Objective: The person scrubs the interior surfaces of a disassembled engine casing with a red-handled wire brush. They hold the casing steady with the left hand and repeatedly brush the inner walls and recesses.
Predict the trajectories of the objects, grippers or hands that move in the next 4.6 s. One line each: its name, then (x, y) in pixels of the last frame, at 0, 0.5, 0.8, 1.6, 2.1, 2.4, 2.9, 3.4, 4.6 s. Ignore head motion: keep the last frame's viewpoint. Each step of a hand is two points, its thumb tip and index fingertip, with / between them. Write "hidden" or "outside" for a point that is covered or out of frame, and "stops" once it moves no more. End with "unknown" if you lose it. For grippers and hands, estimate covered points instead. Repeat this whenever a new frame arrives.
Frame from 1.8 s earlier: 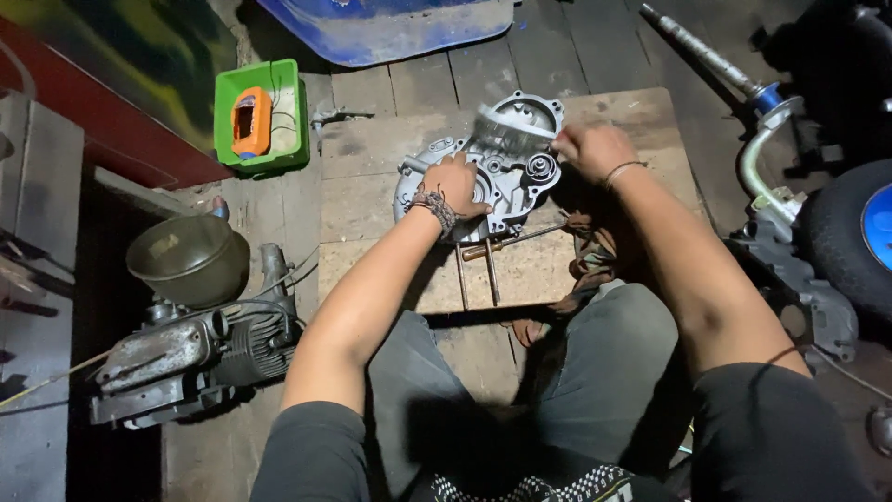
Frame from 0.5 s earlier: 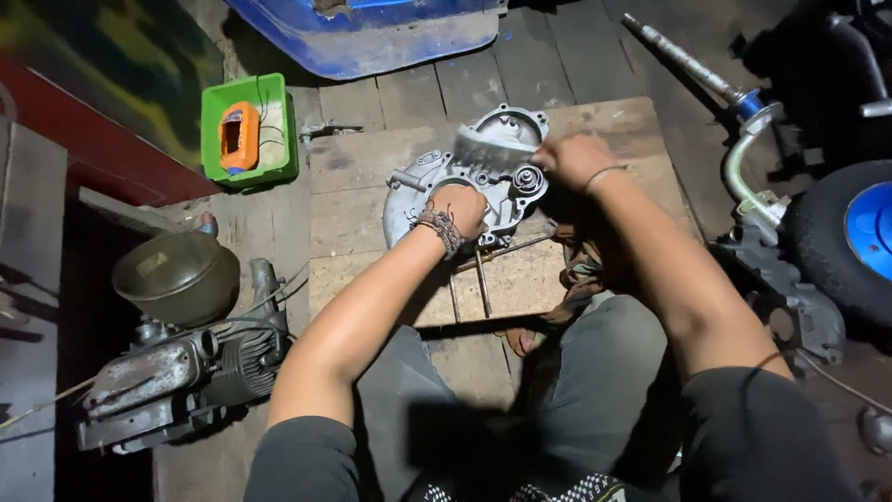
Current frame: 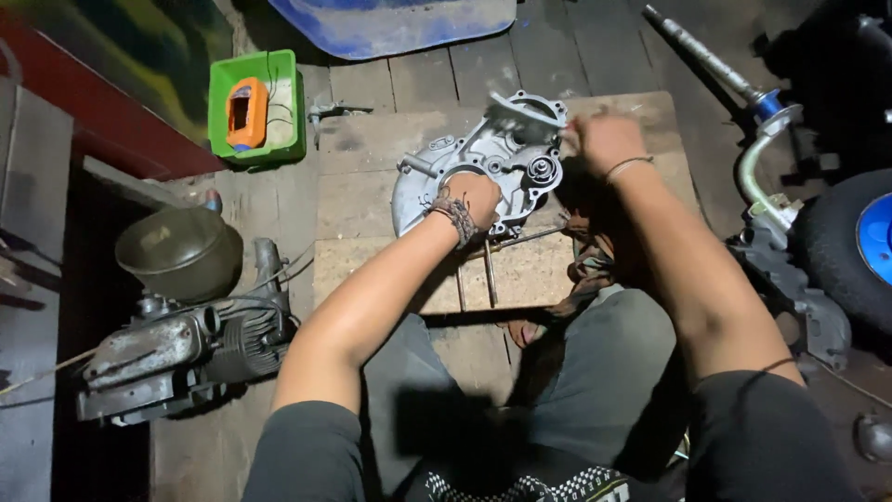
red-handled wire brush: (531, 120) (528, 131) (519, 136) (537, 113) (525, 130) (520, 135) (535, 117) (529, 133) (526, 123)
right hand: (571, 131)/(575, 133) (563, 144)/(570, 138) (554, 146)/(562, 145) (567, 129)/(581, 129) (554, 147)/(565, 143) (550, 149)/(565, 149) (561, 139)/(576, 142) (559, 148)/(569, 147) (554, 141)/(568, 142)

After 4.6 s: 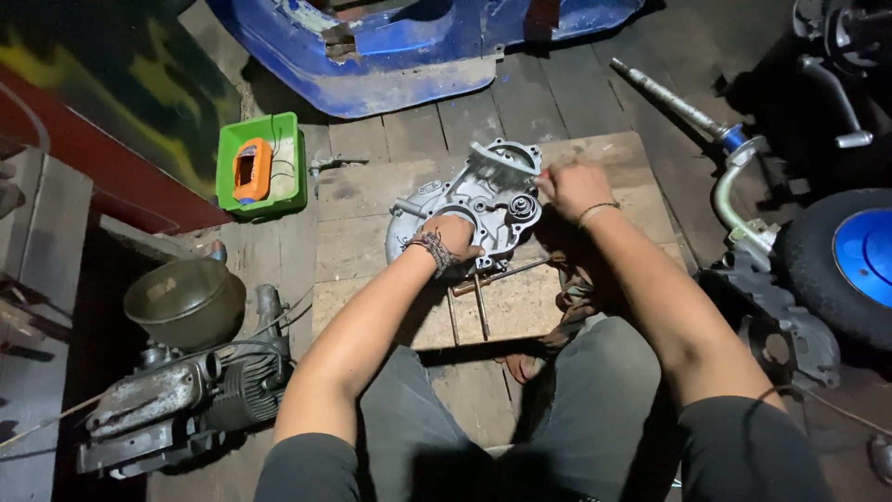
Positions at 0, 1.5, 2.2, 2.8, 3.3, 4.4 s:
left hand: (482, 254)/(462, 243) (483, 255)/(477, 222) stops

